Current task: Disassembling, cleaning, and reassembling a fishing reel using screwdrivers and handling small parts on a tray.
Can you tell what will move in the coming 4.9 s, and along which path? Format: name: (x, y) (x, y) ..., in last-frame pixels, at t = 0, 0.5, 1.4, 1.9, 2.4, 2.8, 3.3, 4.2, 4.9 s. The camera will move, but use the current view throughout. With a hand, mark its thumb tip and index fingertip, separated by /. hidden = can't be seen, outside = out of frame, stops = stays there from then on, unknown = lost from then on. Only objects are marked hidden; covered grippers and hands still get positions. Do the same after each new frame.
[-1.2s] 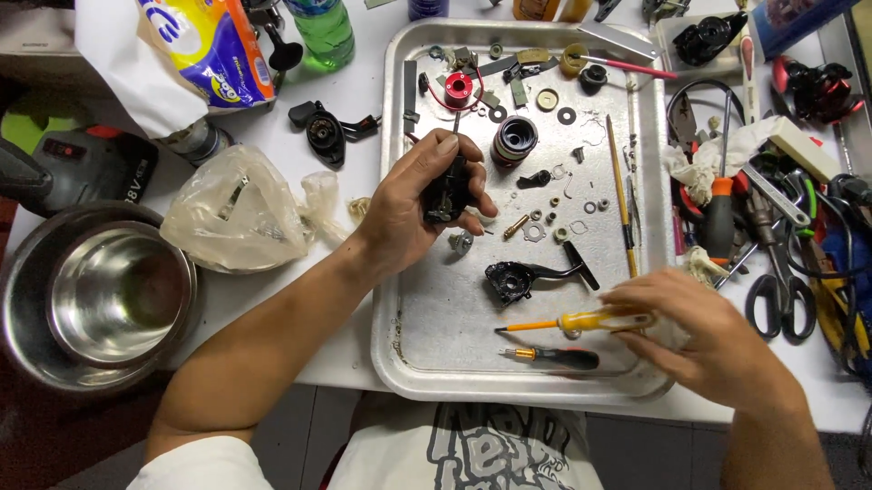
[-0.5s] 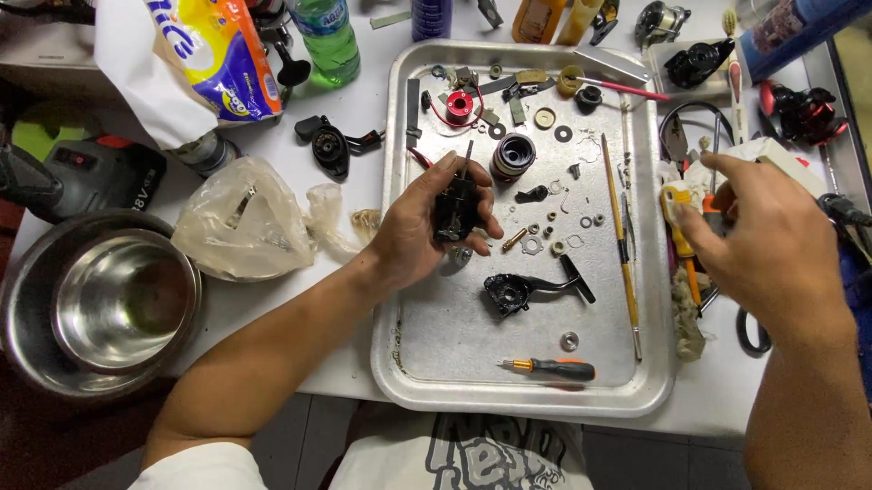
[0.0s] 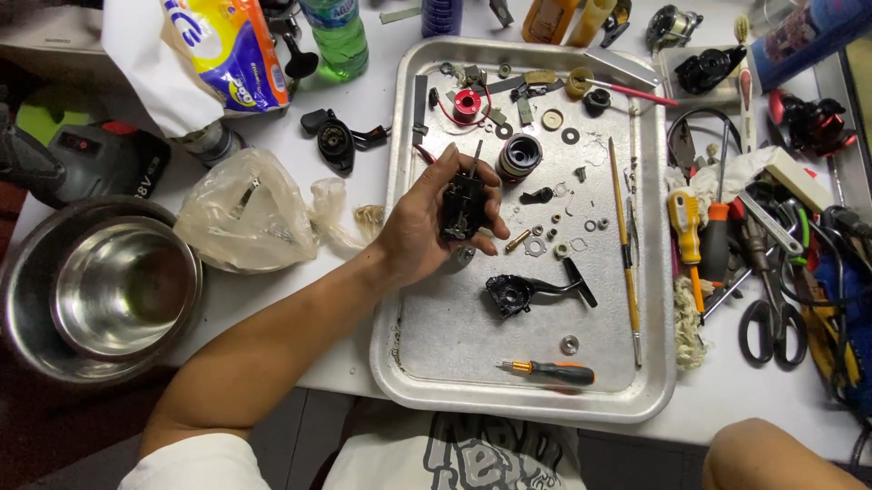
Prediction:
black fishing reel body: (463, 208) (477, 230) (490, 266) (480, 247) (416, 167) (404, 158) (402, 157) (455, 202) (451, 184)
thin metal reel shaft: (476, 161) (494, 190) (532, 219) (590, 180) (570, 158) (495, 157) (473, 172) hidden (509, 198)
left hand: (453, 146)/(497, 178) (481, 176)/(518, 201) (515, 229)/(531, 251) (500, 213)/(513, 233) (404, 117)/(439, 137) (375, 101)/(425, 122) (373, 101)/(427, 122) (434, 147)/(484, 160) (429, 142)/(466, 148)

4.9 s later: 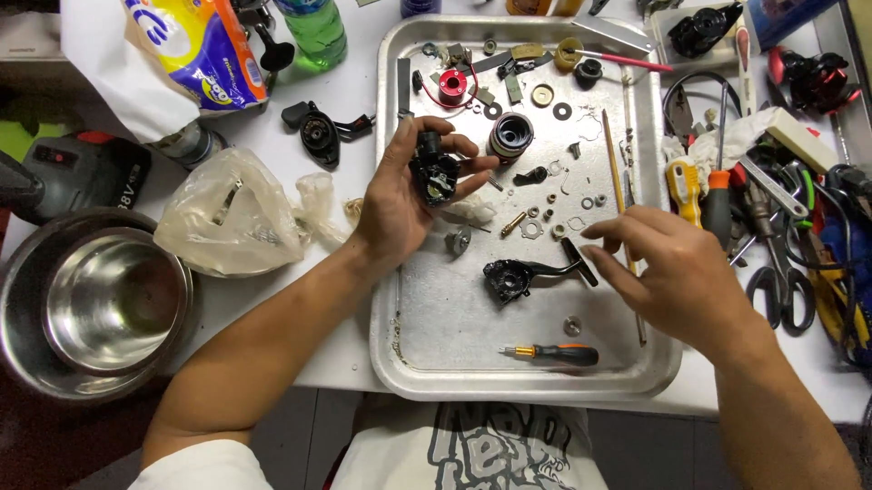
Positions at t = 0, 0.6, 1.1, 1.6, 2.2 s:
black fishing reel body: (435, 170) (420, 164) (422, 165) (456, 194) (469, 203)
metal tweezers: (628, 185) (628, 185) (628, 185) (628, 185) (689, 176)
left hand: (408, 128)/(448, 131) (399, 115)/(434, 125) (401, 115)/(437, 129) (433, 148)/(477, 159) (447, 160)/(488, 168)
right hand: (585, 260)/(585, 239) (675, 150)/(686, 170) (677, 158)/(688, 153) (622, 196)/(642, 198) (685, 163)/(694, 161)

